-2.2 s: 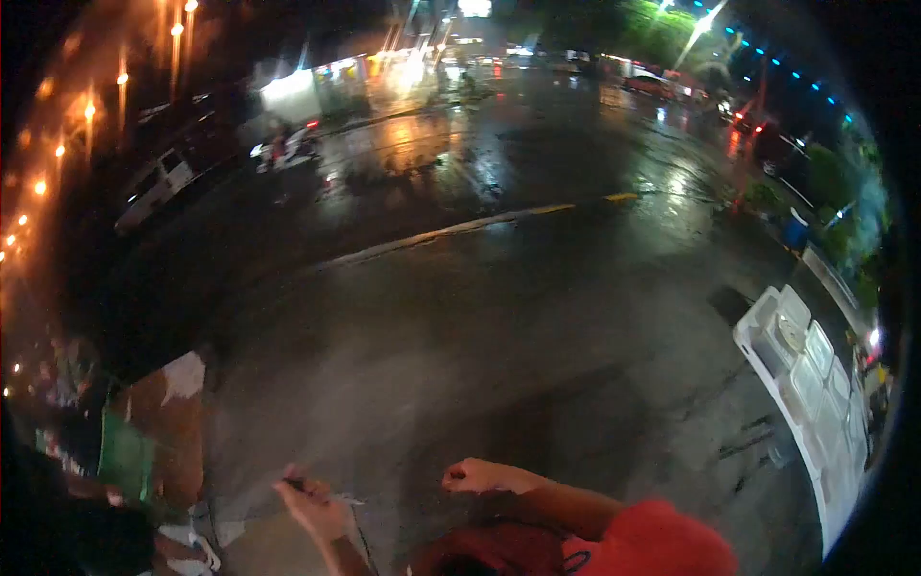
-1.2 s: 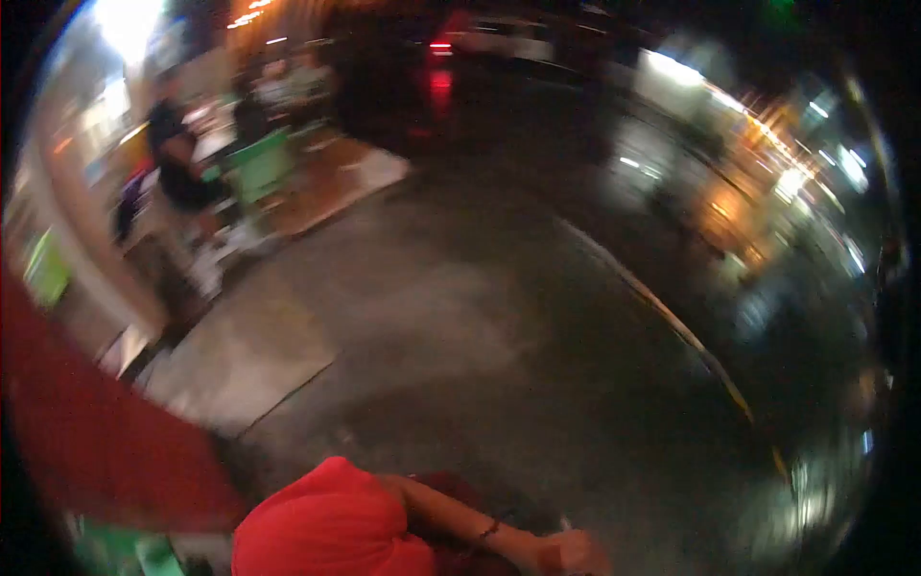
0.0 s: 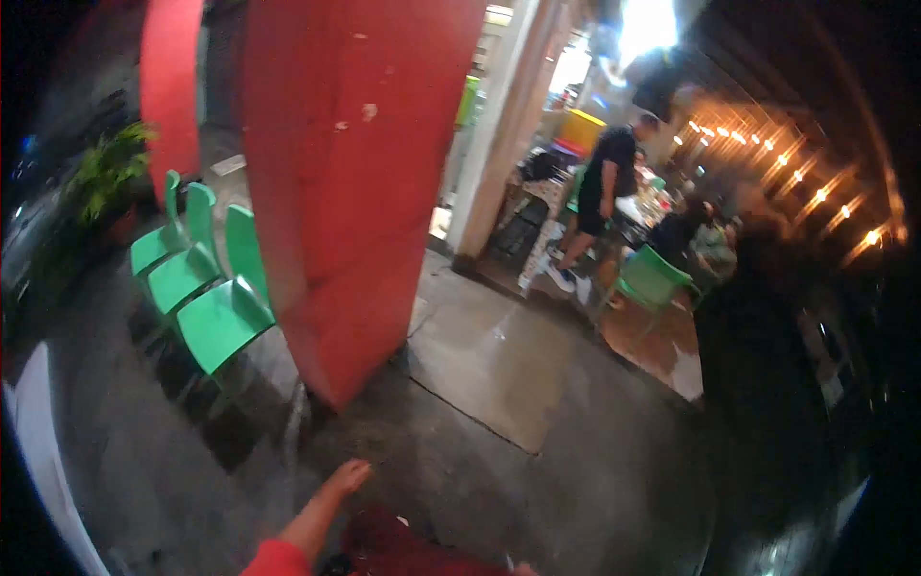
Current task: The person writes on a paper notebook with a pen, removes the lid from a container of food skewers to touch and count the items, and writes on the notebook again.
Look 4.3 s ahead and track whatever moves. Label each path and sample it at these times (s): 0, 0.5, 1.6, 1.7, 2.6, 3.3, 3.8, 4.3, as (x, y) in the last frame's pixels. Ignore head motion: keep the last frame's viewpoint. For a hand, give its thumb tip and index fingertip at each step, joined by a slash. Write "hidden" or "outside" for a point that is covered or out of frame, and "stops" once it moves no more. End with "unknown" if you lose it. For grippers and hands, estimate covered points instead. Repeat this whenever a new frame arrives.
left hand: (368, 475)/(370, 478) outside unknown
right hand: (503, 542)/(508, 547) (446, 465)/(452, 463) unknown

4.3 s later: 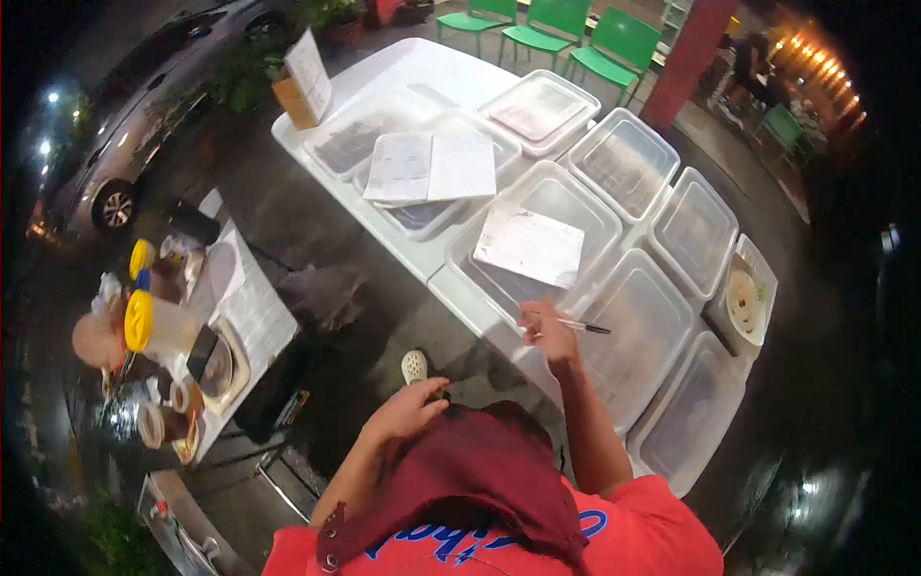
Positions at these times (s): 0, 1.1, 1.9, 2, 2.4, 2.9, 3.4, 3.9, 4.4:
pen with black cap: (573, 324) (564, 270) (582, 282) (581, 283) (578, 283) stops
left hand: (445, 404)/(447, 383) (484, 248)/(491, 241) (485, 250)/(490, 241) (485, 251)/(490, 242) (484, 249)/(489, 239) (500, 242)/(493, 218) (504, 236)/(503, 222) (501, 239)/(501, 224) (462, 197)/(466, 167)
right hand: (546, 298)/(524, 309) (564, 240)/(569, 238) (577, 243)/(569, 243) (575, 244)/(570, 243) (569, 244)/(566, 243) stops

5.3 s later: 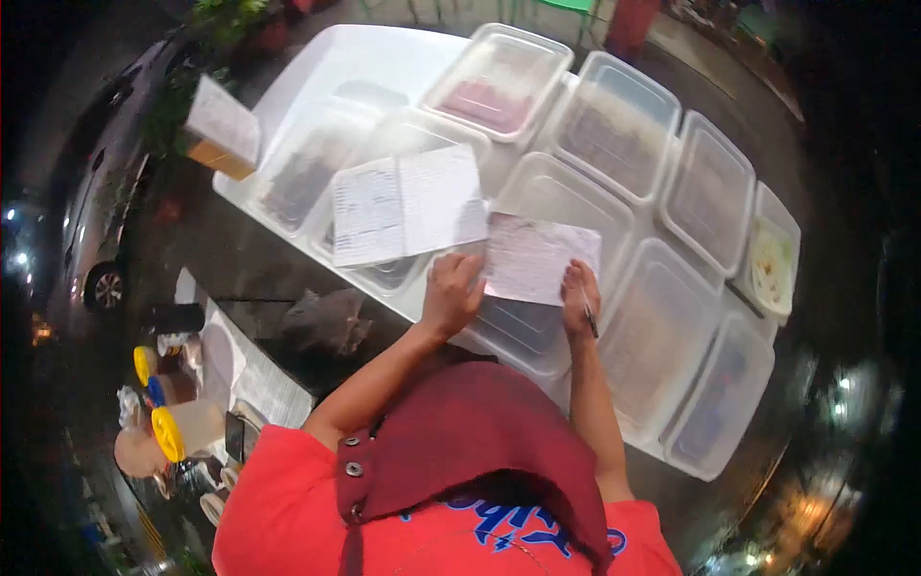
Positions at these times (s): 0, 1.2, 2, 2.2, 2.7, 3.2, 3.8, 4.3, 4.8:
pen with black cap: (589, 311) (607, 273) (598, 270) (597, 270) (604, 273) (615, 264) hidden hidden (572, 217)
loose lined paper sheet: (543, 261) (547, 265) (535, 264) (538, 266) (544, 270) (280, 286) (209, 378) (216, 359) (216, 359)
open paper notebook: (406, 204) (404, 207) (404, 207) (404, 207) (404, 207) (404, 207) (399, 205) (418, 207) (471, 228)
left hand: (479, 281)/(475, 260) (489, 290)/(487, 271) (491, 292)/(475, 255) (503, 278)/(484, 251) (504, 300)/(506, 284) (280, 334)/(264, 323) (237, 404)/(229, 398) (307, 264)/(302, 249) (402, 253)/(392, 225)
right hand: (573, 270)/(570, 263) (592, 293)/(609, 283) (584, 296)/(603, 281) (584, 296)/(603, 282) (587, 300)/(601, 287) (590, 281)/(591, 275) (442, 219)/(450, 208) (457, 221)/(491, 207) (545, 248)/(547, 250)

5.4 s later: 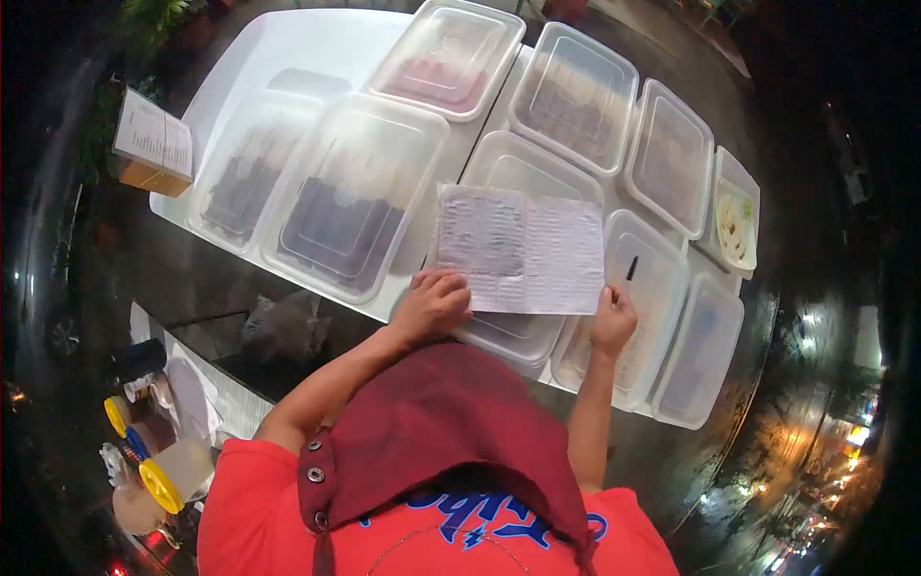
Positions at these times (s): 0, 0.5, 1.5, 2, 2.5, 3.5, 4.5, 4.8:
pen with black cap: (627, 279) (495, 263) (435, 279) (502, 261) (535, 254) (545, 251) stops
left hand: (466, 313)/(466, 299) (458, 300)/(454, 278) (429, 260)/(423, 261) (443, 264)/(442, 257) (439, 279)/(441, 275) (441, 275)/(440, 258) (439, 275)/(432, 254) (437, 275)/(428, 252)
right hand: (602, 290)/(606, 287) (502, 282)/(515, 254) (448, 309)/(454, 279) (487, 281)/(490, 277) (527, 272)/(531, 269) stops

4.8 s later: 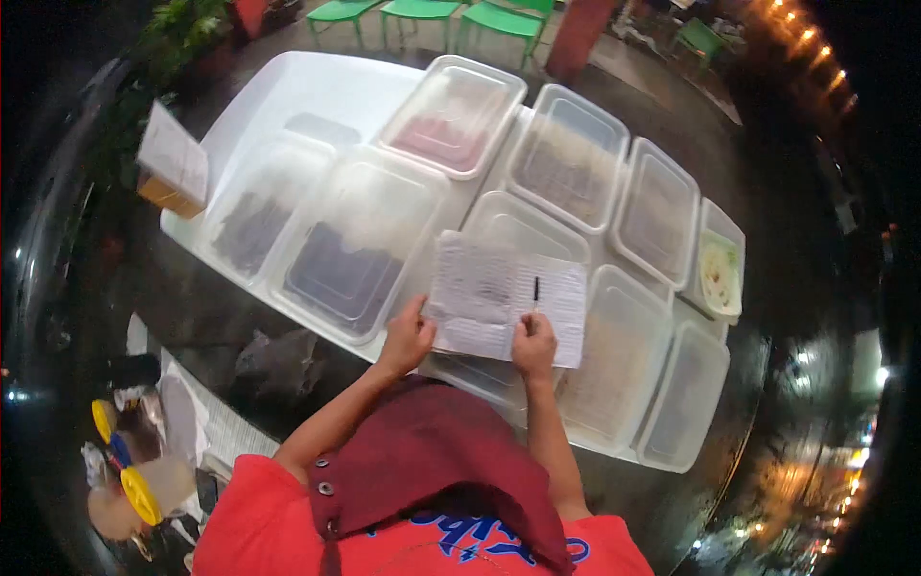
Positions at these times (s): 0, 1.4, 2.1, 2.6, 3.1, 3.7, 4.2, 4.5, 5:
pen with black cap: (535, 301) (466, 292) (301, 416) (305, 397) (509, 334) (607, 346) (648, 359) (618, 319) (585, 307)
loose lined paper sheet: (183, 410) (183, 410) (189, 406) (191, 395) (406, 365) (549, 330) (613, 305) (549, 282) (400, 233)
left hand: (432, 323)/(424, 301) (222, 440)/(215, 441) (196, 439)/(185, 439) (173, 416)/(169, 406) (347, 376)/(351, 357) (498, 341)/(503, 314) (483, 396)/(491, 385) (480, 370)/(487, 352) (365, 266)/(361, 252)
right hand: (521, 324)/(524, 320) (440, 314)/(448, 305) (301, 430)/(310, 422) (309, 409)/(314, 396) (465, 359)/(468, 350) (585, 359)/(590, 360) (624, 349)/(625, 346) (588, 315)/(591, 319) (565, 326)/(583, 319)

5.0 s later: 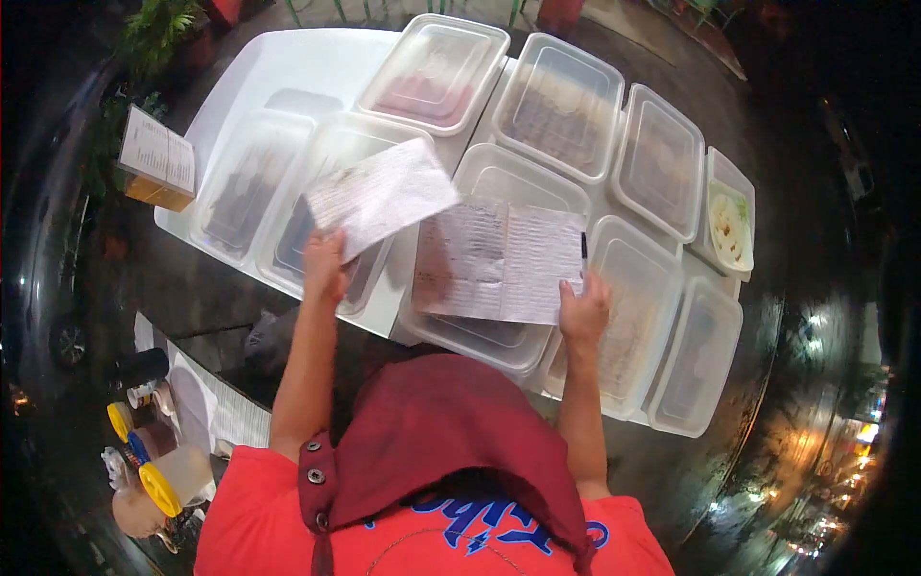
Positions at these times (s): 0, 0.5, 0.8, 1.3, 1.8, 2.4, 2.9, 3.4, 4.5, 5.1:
pen with black cap: (584, 261) (606, 273) (590, 278) (595, 277) (587, 276) stops
loose lined paper sheet: (381, 196) (342, 221) stops
left hand: (346, 232)/(342, 219) (400, 278)/(388, 243) (487, 330)/(510, 298) (495, 332)/(507, 297) (494, 333)/(505, 295) (496, 329)/(498, 280) (488, 330)/(495, 288) (474, 328)/(482, 307) stops
right hand: (564, 282)/(583, 274) (581, 296)/(594, 297) (569, 297)/(582, 299) stops

